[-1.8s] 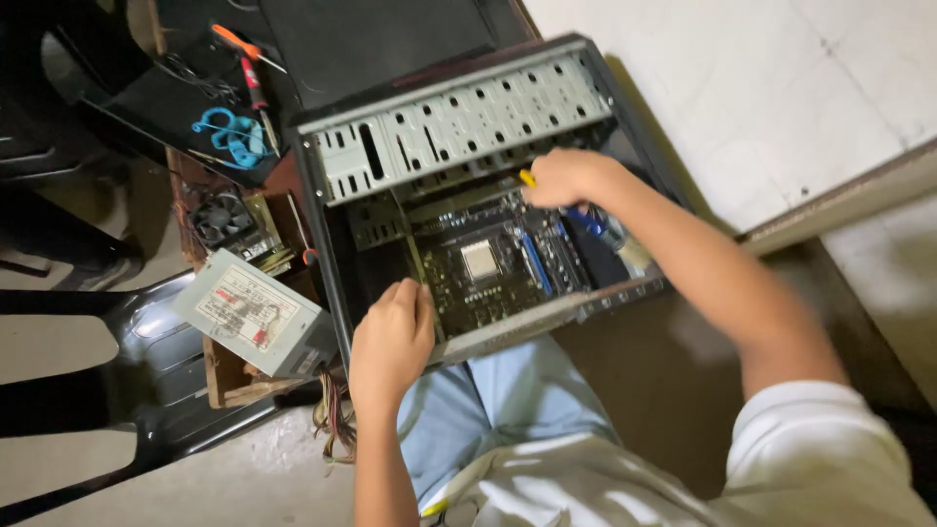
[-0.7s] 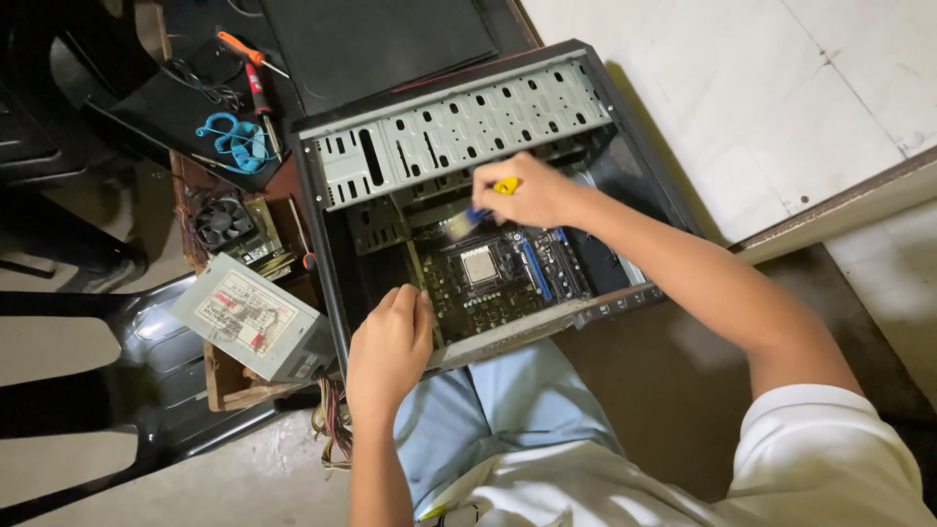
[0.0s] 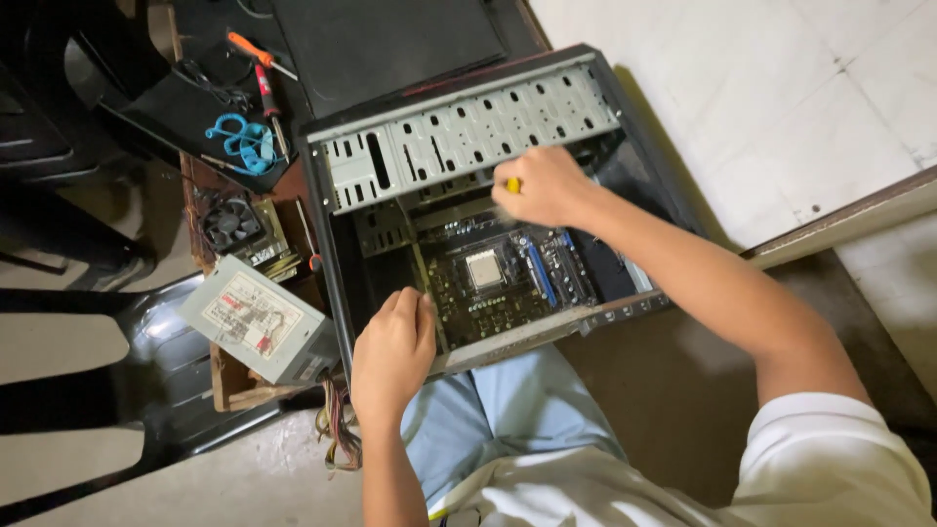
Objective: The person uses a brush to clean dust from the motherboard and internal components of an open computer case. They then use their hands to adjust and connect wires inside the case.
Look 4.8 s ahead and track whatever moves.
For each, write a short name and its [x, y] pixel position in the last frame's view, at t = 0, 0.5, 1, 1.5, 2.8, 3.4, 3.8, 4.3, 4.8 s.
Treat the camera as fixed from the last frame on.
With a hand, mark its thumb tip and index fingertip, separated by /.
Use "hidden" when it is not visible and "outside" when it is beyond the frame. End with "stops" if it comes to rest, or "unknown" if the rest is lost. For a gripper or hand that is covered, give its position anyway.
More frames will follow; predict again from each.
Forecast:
paintbrush with yellow and blue handle: [509, 199] [476, 222] [498, 202] [477, 229] [503, 201] [481, 220] [490, 206] [493, 194] [509, 197]
right hand: [494, 194]/[501, 201] [482, 231]/[486, 236] [488, 198]/[505, 206] [477, 233]/[479, 241] [500, 193]/[501, 210] [482, 214]/[477, 227] [489, 205]/[492, 209] [491, 199]/[491, 201] [502, 195]/[510, 201]

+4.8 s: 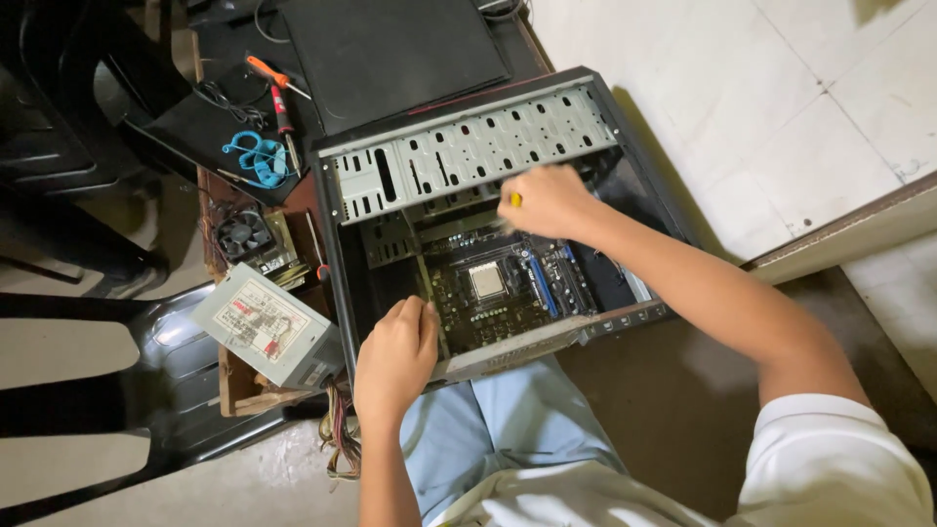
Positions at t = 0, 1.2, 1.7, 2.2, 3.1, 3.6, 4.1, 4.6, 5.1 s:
paintbrush with yellow and blue handle: [511, 212] [479, 228] [482, 239] [505, 224] [474, 235] [480, 228] [497, 217] [483, 241] [515, 214]
right hand: [504, 211]/[513, 216] [481, 228]/[479, 236] [481, 234]/[483, 248] [496, 215]/[497, 225] [477, 237]/[476, 244] [478, 226]/[475, 235] [494, 211]/[491, 223] [481, 236]/[474, 238] [504, 207]/[519, 214]

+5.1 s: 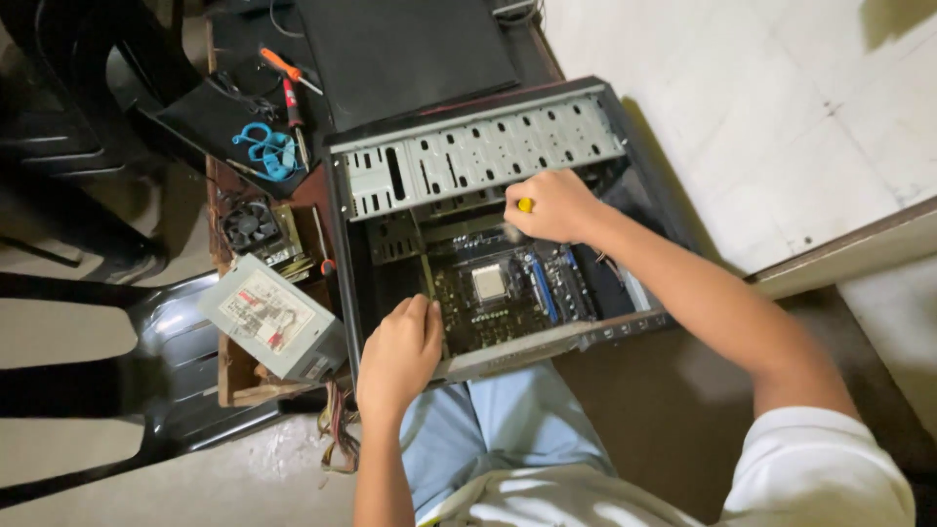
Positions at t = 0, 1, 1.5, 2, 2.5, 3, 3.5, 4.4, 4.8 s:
paintbrush with yellow and blue handle: [520, 218] [501, 216] [504, 220] [501, 232] [564, 242] [566, 258] [568, 249] [556, 246] [481, 236]
right hand: [509, 211]/[524, 219] [497, 204]/[493, 220] [495, 213]/[503, 228] [497, 235]/[493, 241] [516, 230]/[534, 245] [518, 244]/[536, 255] [524, 230]/[541, 242] [507, 218]/[517, 239] [482, 227]/[479, 231]

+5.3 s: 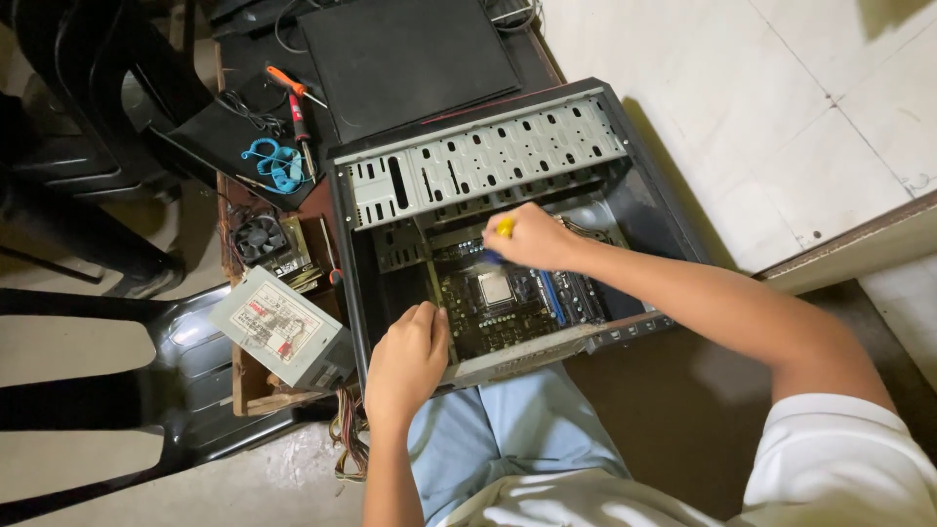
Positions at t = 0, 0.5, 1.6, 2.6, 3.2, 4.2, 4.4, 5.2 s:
paintbrush with yellow and blue handle: [496, 247] [480, 259] [482, 278] [491, 254] [513, 249] [492, 291] [481, 255] [481, 282]
right hand: [489, 248]/[489, 254] [480, 254]/[481, 265] [482, 290]/[488, 292] [485, 255]/[504, 269] [494, 234]/[502, 246] [486, 296]/[494, 301] [482, 266]/[491, 268] [477, 286]/[499, 294]

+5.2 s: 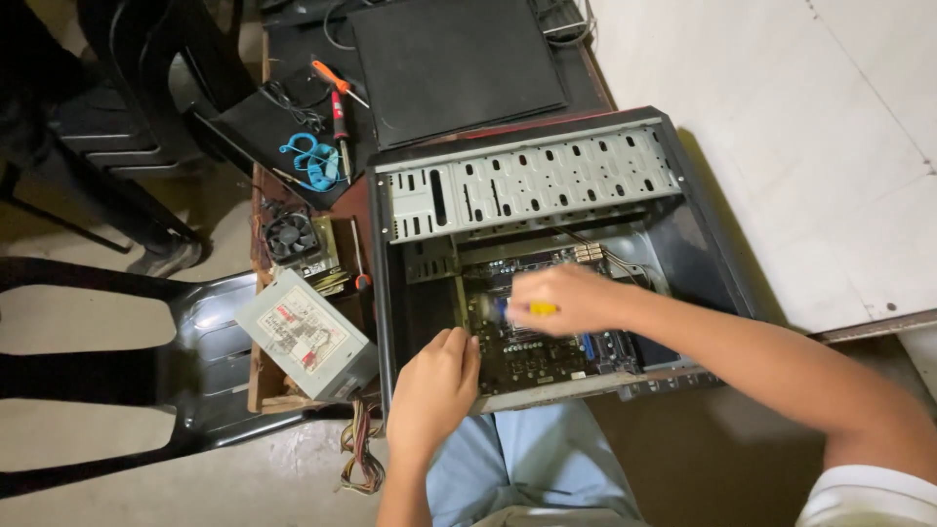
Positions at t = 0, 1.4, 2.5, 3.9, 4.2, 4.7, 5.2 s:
paintbrush with yellow and blue handle: [514, 309] [515, 297] [540, 284] [523, 290] [540, 271] [537, 271] [511, 284]
right hand: [510, 314]/[531, 323] [515, 302]/[520, 307] [532, 283]/[551, 297] [517, 294]/[510, 294] [531, 268]/[556, 291] [525, 270]/[546, 291] [509, 291]/[504, 294]

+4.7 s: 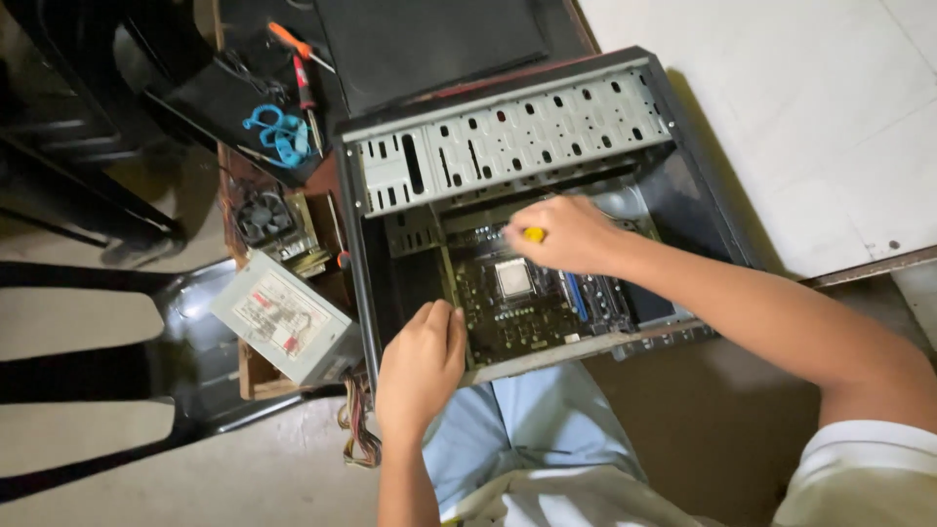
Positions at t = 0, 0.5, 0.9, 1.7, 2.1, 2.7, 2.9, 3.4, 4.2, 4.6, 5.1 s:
paintbrush with yellow and blue handle: [521, 234] [495, 249] [500, 248] [502, 250] [500, 241] [523, 231] [524, 223] [537, 211] [533, 219] stops
right hand: [508, 234]/[532, 254] [493, 257]/[488, 261] [502, 257]/[497, 260] [500, 259]/[482, 256] [498, 246]/[496, 243] [518, 223]/[530, 237] [515, 219]/[522, 229] [526, 206]/[533, 222] [524, 217]/[541, 230] [525, 220]/[542, 231] [520, 226]/[533, 227]

